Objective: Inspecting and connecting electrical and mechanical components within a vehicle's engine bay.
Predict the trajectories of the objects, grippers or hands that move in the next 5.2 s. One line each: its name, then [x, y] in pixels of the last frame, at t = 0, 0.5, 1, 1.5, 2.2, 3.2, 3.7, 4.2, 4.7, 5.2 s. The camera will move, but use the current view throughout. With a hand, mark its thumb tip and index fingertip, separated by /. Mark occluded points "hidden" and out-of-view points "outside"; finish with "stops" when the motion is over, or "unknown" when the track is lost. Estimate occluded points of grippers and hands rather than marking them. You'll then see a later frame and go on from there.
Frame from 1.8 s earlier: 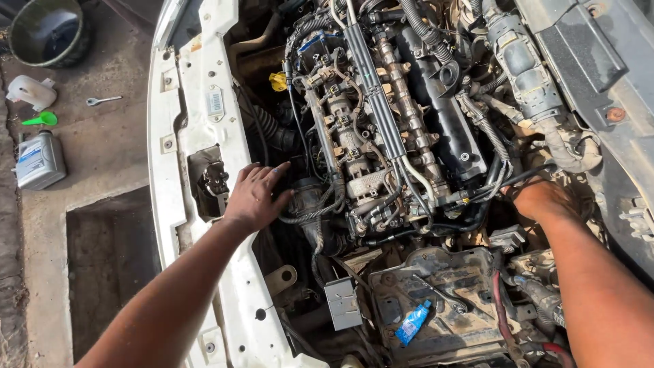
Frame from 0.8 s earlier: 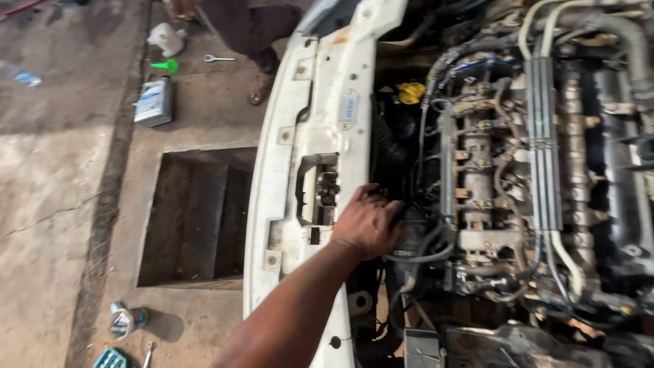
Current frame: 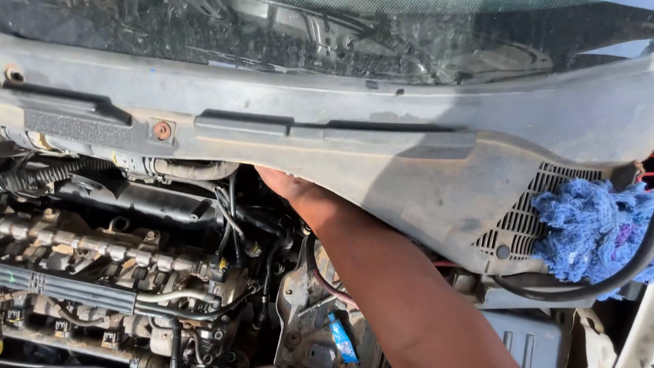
small chrome ratchet wrench: [318, 304] [318, 304] [318, 304] [318, 304] [318, 304] [318, 304] [318, 304] [314, 288] [309, 270] [279, 157]
right hand: [271, 129]/[274, 111] [270, 117]/[275, 93] [291, 111]/[286, 80] [299, 144]/[296, 135] [278, 120]/[284, 122] [280, 121]/[296, 117] [294, 109]/[293, 120] [293, 116]/[294, 114] [301, 113]/[287, 119] [295, 117]/[288, 122]

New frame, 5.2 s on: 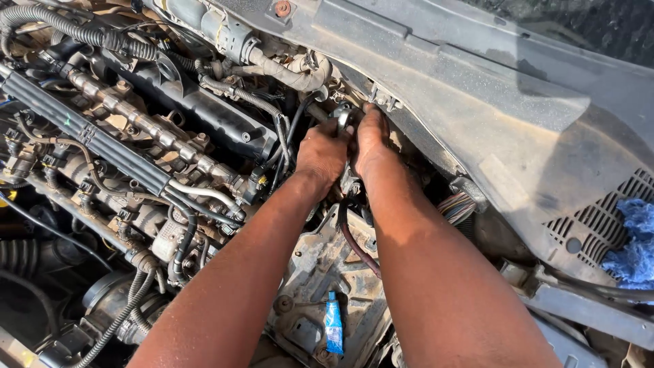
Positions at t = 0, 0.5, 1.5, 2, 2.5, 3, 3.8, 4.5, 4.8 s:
small chrome ratchet wrench: [343, 121] [352, 119] [367, 117] [366, 119] [362, 121] [359, 124] [370, 145] [365, 132] [347, 148]
left hand: [349, 130]/[344, 128] [344, 131]/[343, 128] [351, 126]/[354, 108] [348, 117]/[357, 108] [354, 123]/[359, 108] [349, 125]/[356, 111] [356, 129]/[353, 122] [351, 119]/[356, 114] [345, 138]/[351, 125]
right hand: [365, 100]/[351, 108] [344, 99]/[340, 114] [365, 117]/[375, 107] [363, 126]/[374, 107] [359, 128]/[366, 105] [371, 143]/[363, 108] [360, 135]/[366, 130] [367, 138]/[375, 122] [343, 144]/[341, 149]

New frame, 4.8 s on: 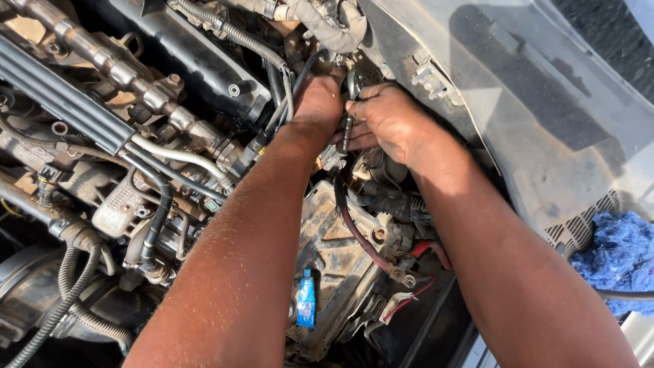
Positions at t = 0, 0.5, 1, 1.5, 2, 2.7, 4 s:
small chrome ratchet wrench: [349, 110] [354, 87] [345, 108] [337, 128] [335, 91] [335, 88] hidden
left hand: [333, 96]/[339, 81] [313, 184]/[336, 140] [180, 95]/[176, 64] [178, 83]/[168, 60] [178, 90]/[166, 66] [186, 91]/[176, 66] [169, 76]/[166, 55]
right hand: [348, 106]/[341, 111] [343, 103]/[372, 61] [339, 80]/[341, 91] [336, 81]/[339, 79] [325, 79]/[333, 76] [319, 92]/[337, 76] [299, 105]/[300, 94]

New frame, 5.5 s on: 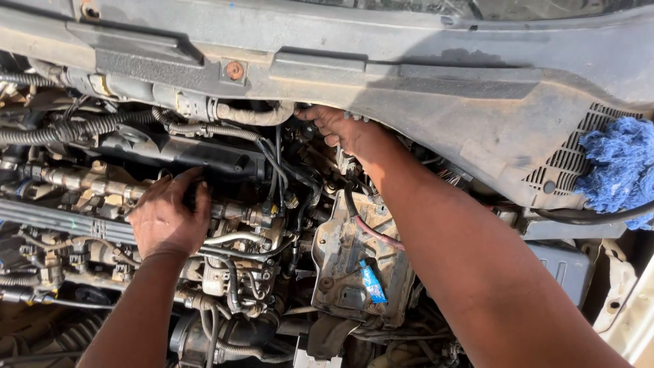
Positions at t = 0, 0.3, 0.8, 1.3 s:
small chrome ratchet wrench: [339, 151] [339, 154] [310, 154] [294, 148]
right hand: [300, 115]/[312, 114] [308, 113]/[313, 117] [308, 102]/[303, 104] [314, 101]/[309, 105]

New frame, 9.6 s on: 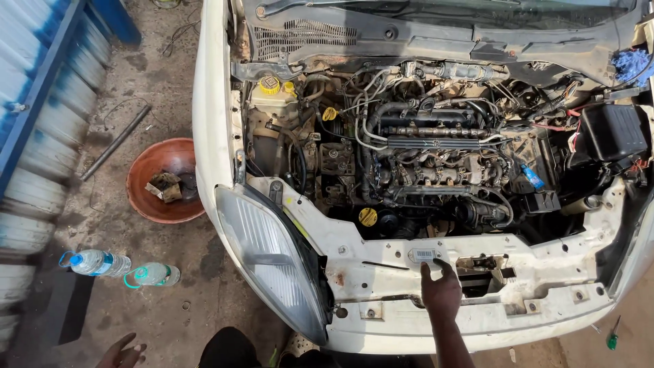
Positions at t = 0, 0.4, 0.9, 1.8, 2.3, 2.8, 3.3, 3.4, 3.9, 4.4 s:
small yellow cap: [329, 113] [329, 113] [339, 117] [373, 100] stops
left hand: [151, 353]/[149, 339] [263, 172]/[265, 149] [341, 130]/[344, 103] [334, 154]/[345, 134] [347, 120]/[349, 121] [308, 142]/[307, 136] [281, 105]/[284, 113] [263, 83]/[269, 89] [256, 133]/[264, 128] [253, 139]/[261, 137]
right hand: [420, 265]/[433, 262] [347, 208]/[358, 214] [357, 210]/[364, 215] [362, 214]/[366, 218] [361, 219]/[364, 223] stops

